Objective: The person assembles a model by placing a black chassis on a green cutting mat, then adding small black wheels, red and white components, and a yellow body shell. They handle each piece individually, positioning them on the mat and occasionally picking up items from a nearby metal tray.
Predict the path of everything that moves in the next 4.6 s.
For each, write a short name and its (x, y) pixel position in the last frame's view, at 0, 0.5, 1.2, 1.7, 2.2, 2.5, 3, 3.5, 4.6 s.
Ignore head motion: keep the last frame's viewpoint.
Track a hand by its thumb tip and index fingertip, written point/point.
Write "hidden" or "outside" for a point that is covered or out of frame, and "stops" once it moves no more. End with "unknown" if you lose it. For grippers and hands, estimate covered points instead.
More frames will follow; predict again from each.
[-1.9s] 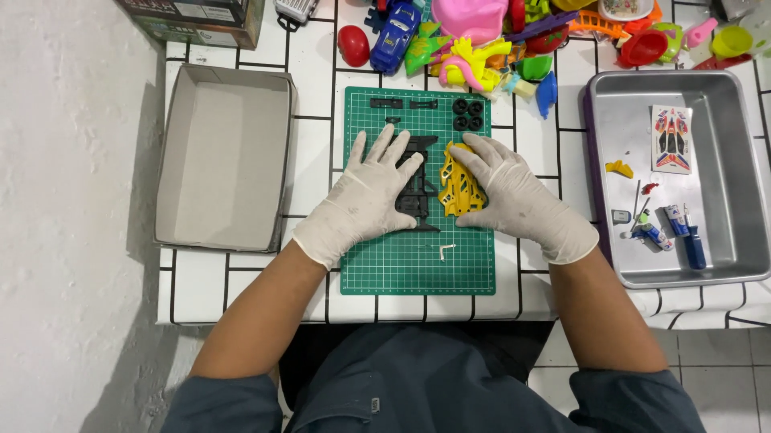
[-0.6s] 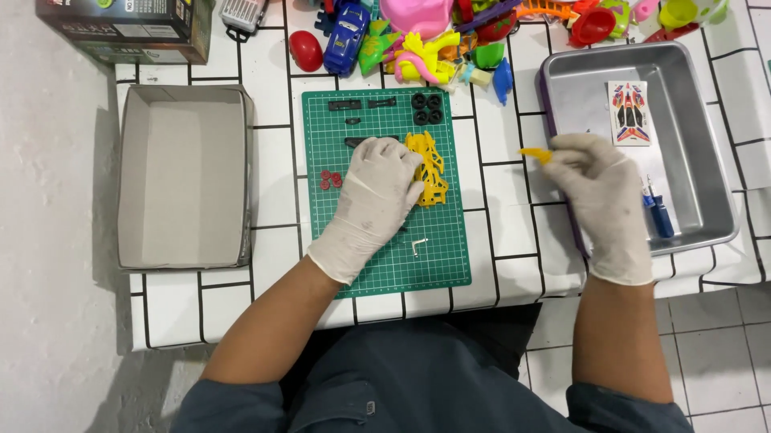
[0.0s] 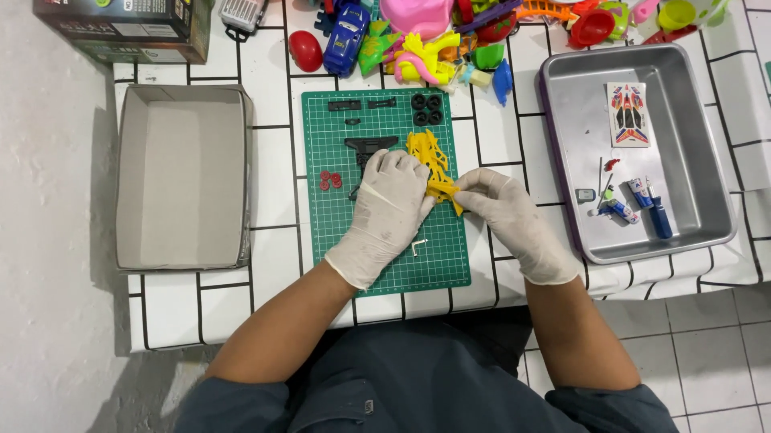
yellow car body shell: (429, 164) (436, 160) (431, 157) (450, 167) (471, 189) (472, 194) (483, 215) (481, 220) (448, 187)
small yellow spoiler: (443, 189) (453, 180) (490, 193) (454, 242) (457, 240) (456, 235) (459, 238) (461, 241) (449, 227)
left hand: (433, 201)/(420, 180) (440, 200)/(433, 179) (434, 204)/(429, 171) (446, 219)/(440, 190) (452, 226)/(447, 199) (449, 227)/(444, 198) (456, 247)/(460, 209) (453, 247)/(451, 211) (447, 242)/(435, 192)
right hand: (452, 199)/(451, 195) (455, 184)/(458, 176) (493, 202)/(498, 194) (463, 244)/(481, 232) (462, 242)/(472, 230) (460, 239)/(470, 228) (466, 245)/(476, 227) (466, 244)/(477, 236) (460, 241)/(494, 205)

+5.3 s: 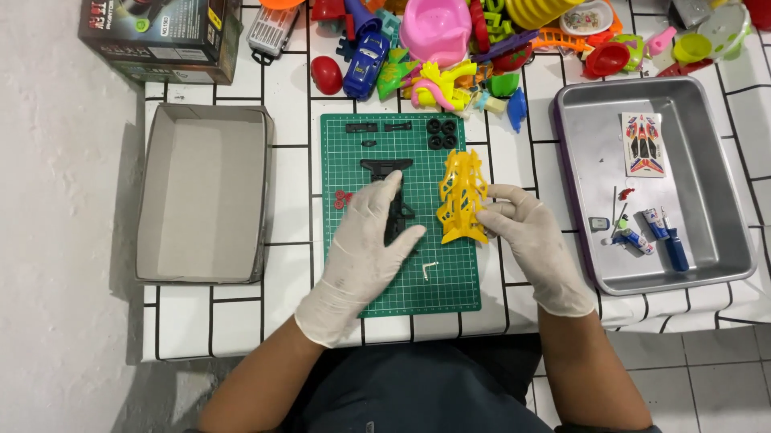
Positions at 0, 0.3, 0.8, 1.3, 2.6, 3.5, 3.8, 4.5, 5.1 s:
yellow car body shell: (463, 195) (445, 194) (435, 200) stops
small yellow spoiler: (464, 236) (448, 230) (441, 234) (435, 233) hidden (435, 232) stops
left hand: (420, 227)/(398, 173) (392, 247)/(385, 192) (388, 250)/(384, 200) (383, 249)/(382, 200) (534, 269)/(541, 242) (559, 273)/(555, 270) (603, 190)/(592, 188) (567, 189)/(578, 186) (499, 153)/(492, 163)
right hand: (476, 220)/(478, 191) (458, 210)/(461, 191) (451, 213)/(461, 193) (424, 242)/(427, 196) (663, 182)/(648, 158) (607, 166)/(608, 161) (600, 162)/(597, 165) (642, 149)/(639, 150) (661, 156)/(655, 158)

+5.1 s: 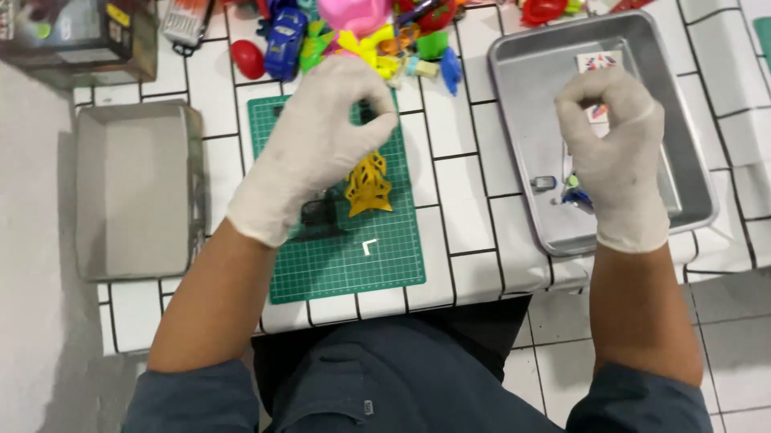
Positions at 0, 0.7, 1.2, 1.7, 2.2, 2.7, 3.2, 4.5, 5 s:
blue and silver battery: (585, 198) (585, 198) (585, 198) (585, 198) (585, 198) (585, 198) (585, 198) (603, 185) hidden
left hand: (390, 117)/(380, 128) (275, 217)/(268, 214) (276, 216)/(272, 209) (290, 243)/(286, 234) (288, 238)/(274, 221) (282, 232)/(278, 226) (292, 219)/(291, 204) (357, 238)/(360, 224) (359, 240)/(364, 226)
right hand: (572, 100)/(562, 103) (277, 222)/(282, 217) (285, 210)/(272, 208) (421, 203)/(404, 201) (438, 230)/(425, 226) (452, 222)/(443, 218) (585, 207)/(592, 187) (624, 199)/(613, 184) (577, 194)/(575, 184)

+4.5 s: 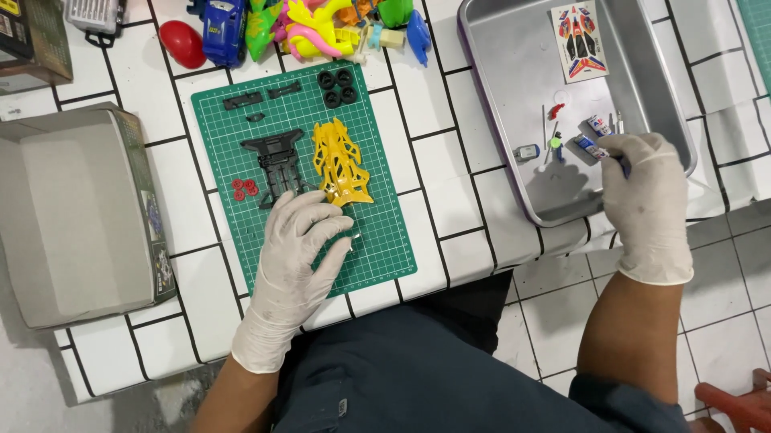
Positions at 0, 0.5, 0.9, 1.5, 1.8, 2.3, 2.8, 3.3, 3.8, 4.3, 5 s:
small green gear: (555, 143) (555, 143) (555, 143) (555, 143) (555, 143) (555, 143) (555, 143) (555, 143) hidden hidden (493, 193)
tiny whitish gear: hidden (541, 170) (541, 170) (541, 170) (541, 170) (541, 170) (541, 170) (541, 170) hidden hidden (269, 193)
left hand: (346, 237)/(348, 223) (348, 238)/(352, 224) (344, 239)/(346, 225) (313, 242)/(312, 226) (201, 247)/(198, 236) (134, 294)/(124, 276) (158, 278)/(157, 259) (327, 205)/(319, 197) (541, 158)/(535, 138) (532, 153)/(546, 129) (264, 196)/(256, 193)
right hand: (613, 160)/(600, 145) (563, 158)/(561, 148) (572, 148)/(566, 128) (563, 148)/(562, 149) (549, 136)/(548, 135) (253, 227)/(261, 224) (279, 220)/(271, 217) (624, 140)/(625, 121) (560, 128)/(556, 118) (582, 127)/(580, 126) (497, 196)/(500, 183)

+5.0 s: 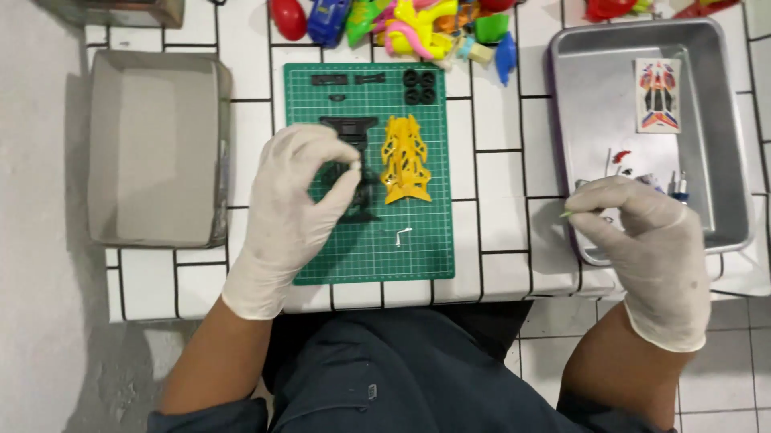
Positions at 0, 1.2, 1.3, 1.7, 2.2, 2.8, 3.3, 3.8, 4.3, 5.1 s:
small silver motor: (588, 188) (588, 188) (588, 188) (594, 183) (418, 221) (356, 235) stops
small green gear: (566, 214) hidden hidden hidden hidden (386, 241) stops
tiny whitish gear: (357, 165) hidden hidden hidden hidden (377, 241) stops
left hand: (354, 166)/(351, 161) (477, 233)/(479, 215) (521, 219)/(517, 209) (557, 200)/(555, 181) (424, 230)/(424, 207) (358, 237)/(354, 227) (371, 243)/(367, 222) (409, 200)/(411, 184) (384, 191)/(382, 178) (355, 191)/(351, 184)
right hand: (566, 219)/(574, 206) (603, 193)/(600, 174) (617, 196)/(608, 171) (595, 193)/(595, 183) (422, 232)/(426, 202) (410, 246)/(408, 235) (429, 242)/(427, 230) (675, 183)/(672, 174) (645, 176)/(640, 179) (624, 179)/(610, 183)

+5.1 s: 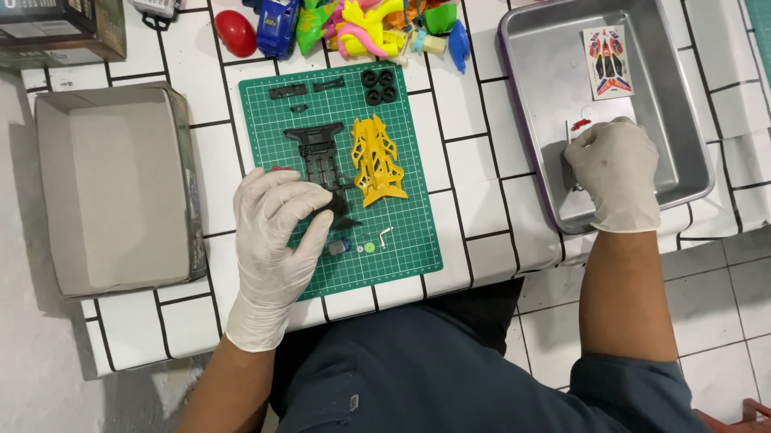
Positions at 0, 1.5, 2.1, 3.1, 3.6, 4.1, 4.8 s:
pair of thin metal axles: (569, 142) (396, 224) (353, 251) (263, 173) stops
left hand: (327, 204)/(321, 198) (412, 237)/(411, 227) (385, 249)/(381, 244) (271, 187)/(267, 196) (278, 196)/(267, 199) stops
right hand: (589, 149)/(576, 155) (415, 228)/(415, 174) (371, 248)/(362, 215) (416, 222)/(408, 202) stops

